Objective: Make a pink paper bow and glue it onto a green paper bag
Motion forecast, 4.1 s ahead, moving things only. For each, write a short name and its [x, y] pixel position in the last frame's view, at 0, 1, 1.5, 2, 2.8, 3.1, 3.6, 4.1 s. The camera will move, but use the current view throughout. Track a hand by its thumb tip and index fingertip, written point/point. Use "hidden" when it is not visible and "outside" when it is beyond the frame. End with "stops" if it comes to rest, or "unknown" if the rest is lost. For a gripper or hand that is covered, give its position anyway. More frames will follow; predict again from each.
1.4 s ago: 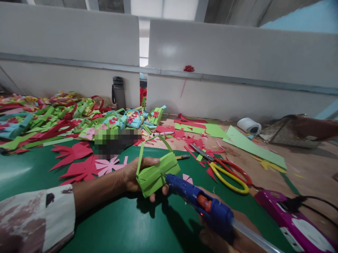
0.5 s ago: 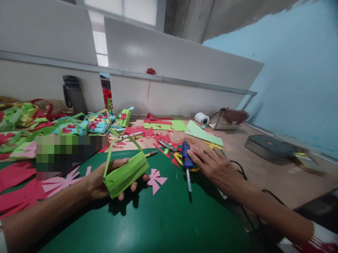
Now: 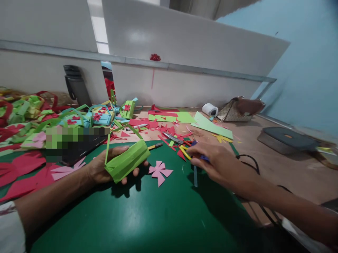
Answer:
blue hot glue gun: [198, 155] [206, 161] stops
small green paper bag: [128, 161] [127, 161] [127, 161] [127, 161] [132, 168] stops
pink paper bow: [160, 171] [161, 180] [165, 184] [152, 173] [138, 175] [137, 174] [138, 174] [141, 173]
left hand: [128, 148]/[146, 155] [127, 148]/[145, 154] [127, 149]/[145, 155] [127, 148]/[144, 155] [135, 155]/[151, 158] [134, 156]/[150, 161] [136, 155]/[150, 162] [138, 156]/[151, 164]
right hand: [192, 158]/[186, 157] [160, 167]/[161, 168] [164, 178]/[164, 175] [153, 167]/[155, 160] [149, 166]/[148, 162] [148, 165]/[147, 161] [148, 164]/[147, 157] [150, 163]/[149, 158]

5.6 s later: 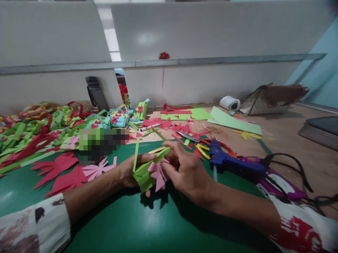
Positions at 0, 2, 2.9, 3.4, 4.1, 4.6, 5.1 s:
small green paper bag: [151, 170] [149, 171] [150, 173] [151, 173] [151, 173] [151, 171] [158, 152]
pink paper bow: [159, 171] [153, 172] [155, 175] [155, 174] [155, 174] [154, 173] [158, 154]
right hand: [166, 161]/[161, 146] [166, 161]/[167, 165] [163, 162]/[166, 168] [164, 161]/[166, 168] [165, 160]/[167, 168] [166, 151]/[167, 143] [170, 145]/[174, 136]

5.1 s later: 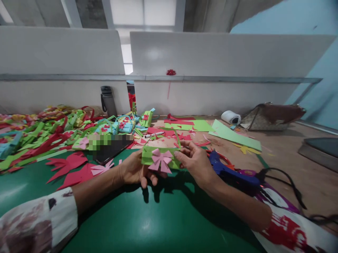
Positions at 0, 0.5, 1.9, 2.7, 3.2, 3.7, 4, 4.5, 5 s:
pink paper bow: [161, 160] [163, 166] [160, 165] [161, 164] [161, 160] [159, 164] [159, 161] [156, 165] [157, 160]
left hand: [155, 151]/[165, 165] [161, 159]/[158, 158] [163, 163]/[153, 149] [159, 161]/[151, 146] [154, 150]/[156, 147] [154, 153]/[155, 147] [149, 143]/[153, 145] [151, 148]/[152, 148] [149, 149]/[150, 146]
right hand: [173, 152]/[176, 144] [173, 153]/[174, 147] [169, 160]/[172, 143] [170, 157]/[174, 142] [170, 159]/[172, 141] [172, 152]/[169, 140] [170, 143]/[169, 139] [169, 155]/[166, 148] [169, 146]/[170, 147]

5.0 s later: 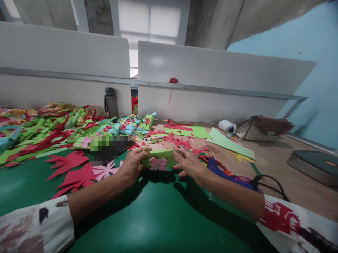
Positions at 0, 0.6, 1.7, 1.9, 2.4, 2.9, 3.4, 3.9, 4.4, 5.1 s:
small green paper bag: [158, 158] [160, 160] [161, 161] [162, 161] [166, 163] [164, 167] [163, 170] [163, 174] [162, 174] [160, 164]
pink paper bow: [158, 163] [161, 166] [162, 163] [162, 164] [166, 165] [165, 168] [164, 171] [164, 175] [162, 175] [160, 165]
left hand: [151, 151]/[152, 149] [156, 155]/[156, 152] [153, 152]/[154, 154] [154, 153]/[155, 157] [151, 173]/[159, 154] [155, 172]/[159, 159] [155, 169]/[157, 161] [153, 179]/[161, 164] [150, 180]/[160, 162] [149, 169]/[155, 152]
right hand: [171, 150]/[171, 150] [171, 153]/[167, 152] [176, 169]/[169, 149] [177, 168]/[169, 150] [178, 171]/[173, 155] [176, 177]/[170, 159] [176, 170]/[169, 164] [180, 166]/[177, 170] [175, 185]/[172, 165] [175, 160]/[168, 163]

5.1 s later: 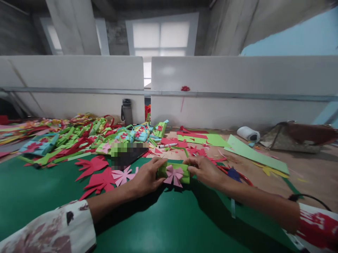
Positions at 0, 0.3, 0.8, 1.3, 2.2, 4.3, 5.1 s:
small green paper bag: [174, 174] [170, 157] [154, 139] [148, 137] hidden [151, 139] [151, 139]
pink paper bow: [174, 175] [170, 160] [153, 141] [147, 139] hidden [150, 140] [150, 140]
left hand: [163, 178]/[169, 161] [158, 168]/[160, 146] unknown
right hand: [190, 170]/[182, 173] [179, 154]/[178, 156] [160, 135]/[161, 135] [155, 133]/[156, 134] unknown

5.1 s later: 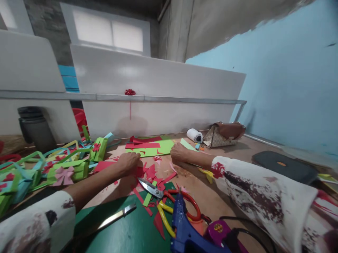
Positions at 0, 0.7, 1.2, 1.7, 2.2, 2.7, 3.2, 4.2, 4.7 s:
bright green paper sheet: [158, 148] [157, 141] [161, 120] [160, 137] [159, 155] [158, 159] [157, 157] stops
right hand: [171, 158]/[170, 153] [173, 137]/[173, 133] [181, 127]/[182, 122] unknown

